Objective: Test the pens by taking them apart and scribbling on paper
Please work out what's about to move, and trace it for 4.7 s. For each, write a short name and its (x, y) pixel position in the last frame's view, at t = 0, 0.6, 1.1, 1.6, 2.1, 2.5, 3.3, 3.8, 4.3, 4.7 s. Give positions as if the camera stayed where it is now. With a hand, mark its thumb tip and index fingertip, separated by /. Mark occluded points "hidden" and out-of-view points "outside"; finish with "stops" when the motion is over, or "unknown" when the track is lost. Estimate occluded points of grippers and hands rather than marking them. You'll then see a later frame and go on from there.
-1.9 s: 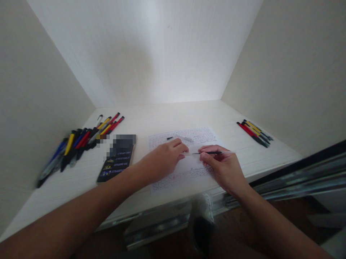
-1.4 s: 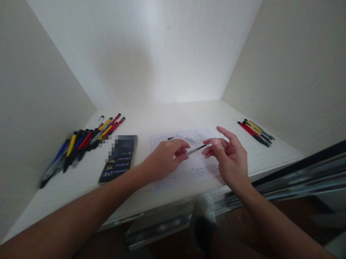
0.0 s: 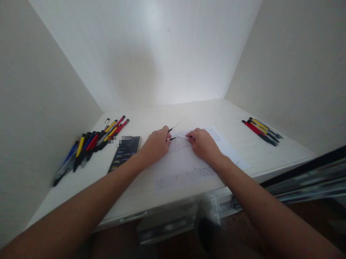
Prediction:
clear pen with grey grip: (170, 130) (175, 135) (173, 139) (173, 140) (173, 141) (174, 141) (174, 143) (173, 140) (176, 130) (177, 135)
clear pen barrel: (185, 137) (185, 137) (181, 142) (180, 144) (182, 144) (182, 144) (183, 146) (183, 146) (191, 138) (192, 136)
left hand: (167, 139)/(168, 139) (172, 138)/(173, 141) (171, 142)/(171, 145) (169, 144)/(170, 147) (167, 145)/(169, 148) (169, 145)/(170, 149) (170, 145)/(169, 149) (171, 141)/(169, 147) (172, 132)/(165, 142) (171, 137)/(166, 141)
right hand: (191, 138)/(186, 139) (192, 138)/(185, 138) (189, 142)/(181, 144) (186, 144)/(180, 145) (188, 144)/(183, 144) (189, 145)/(183, 146) (189, 147)/(182, 148) (188, 147)/(181, 147) (191, 138)/(187, 134) (192, 137)/(186, 136)

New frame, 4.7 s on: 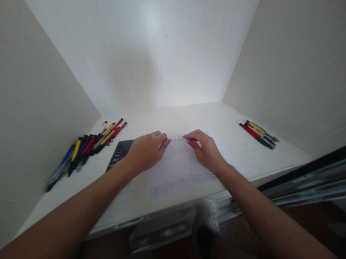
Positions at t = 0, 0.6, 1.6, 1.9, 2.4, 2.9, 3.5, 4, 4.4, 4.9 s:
clear pen with grey grip: (174, 138) (179, 135) (180, 138) (180, 139) (182, 140) (182, 139) (181, 142) (182, 146) (200, 140) (215, 138)
left hand: (168, 140)/(163, 145) (168, 135)/(166, 130) (170, 135)/(166, 130) (169, 135)/(167, 130) (171, 137)/(170, 134) (172, 136)/(169, 134) (171, 139)/(172, 134) (172, 137)/(175, 138) (177, 141)/(174, 139) (185, 172)/(180, 145)
right hand: (190, 141)/(184, 139) (192, 138)/(188, 137) (187, 141)/(184, 142) (184, 145)/(184, 142) (183, 146)/(186, 144) (184, 145)/(185, 141) (184, 147)/(187, 158) (184, 153)/(182, 161) (215, 151)/(190, 138) (203, 135)/(196, 138)

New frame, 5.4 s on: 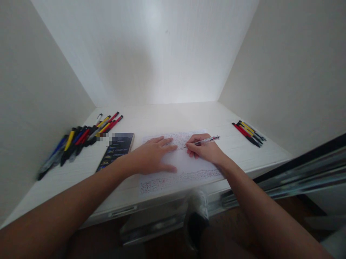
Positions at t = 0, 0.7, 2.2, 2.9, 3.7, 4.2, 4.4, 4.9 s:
clear pen with grey grip: (203, 142) (204, 142) (206, 142) (206, 142) (214, 142) (211, 167) stops
right hand: (187, 145)/(188, 149) (189, 145)/(191, 151) (189, 145)/(191, 151) (190, 145)/(191, 152) (193, 142)/(195, 146) (189, 175)/(192, 182) stops

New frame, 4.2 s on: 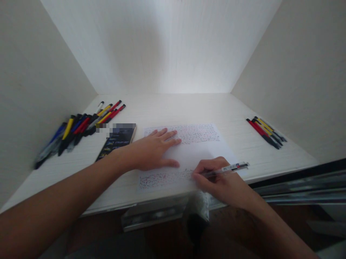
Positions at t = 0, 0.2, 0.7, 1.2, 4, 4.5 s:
clear pen with grey grip: (223, 170) (222, 173) (221, 173) (282, 140) hidden hidden
red pen: (116, 112) (116, 112) (116, 112) hidden (117, 103) (209, 139)
black pen cap with clip: hidden hidden hidden hidden (124, 95) (231, 130)
right hand: (195, 177)/(198, 185) (194, 179)/(198, 187) (193, 177)/(197, 188) (247, 133)/(233, 139) (255, 130)/(260, 131) (236, 122)/(226, 145)

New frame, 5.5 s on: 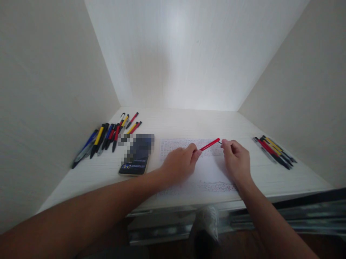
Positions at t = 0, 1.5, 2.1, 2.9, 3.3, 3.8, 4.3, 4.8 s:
red pen: (209, 145) (226, 150) (225, 152) (224, 151) (222, 152) (218, 150) (215, 152) (214, 149)
black pen cap with clip: (221, 143) (212, 156) stops
black pen grip section: hidden (206, 155) (206, 158) (204, 153) (204, 152) (199, 149) (198, 149) (196, 146)
left hand: (200, 151)/(195, 156) (206, 158)/(197, 163) (206, 159)/(195, 169) (203, 154)/(199, 156) (200, 149)/(195, 159) (200, 150)/(196, 152) (199, 148)/(194, 154) (195, 144)/(193, 150)
right hand: (224, 141)/(222, 150) (228, 142)/(221, 153) (225, 145)/(221, 152) (224, 144)/(220, 151) (221, 147)/(220, 150) (217, 150)/(223, 143) (219, 147)/(221, 152) (219, 148)/(222, 148)

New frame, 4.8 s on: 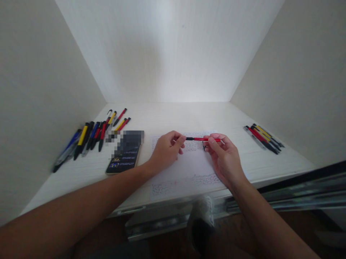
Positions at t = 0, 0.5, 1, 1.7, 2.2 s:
black pen grip section: (187, 139) (187, 141) (185, 138) (171, 137) (170, 137)
left hand: (185, 137)/(184, 143) (184, 135)/(182, 146) (186, 136)/(184, 142) (181, 137)/(179, 135) (179, 140)/(177, 135)
right hand: (209, 139)/(212, 138) (204, 143)/(210, 141) (201, 143)/(202, 141) (202, 142)/(202, 140) (204, 136)/(206, 132)

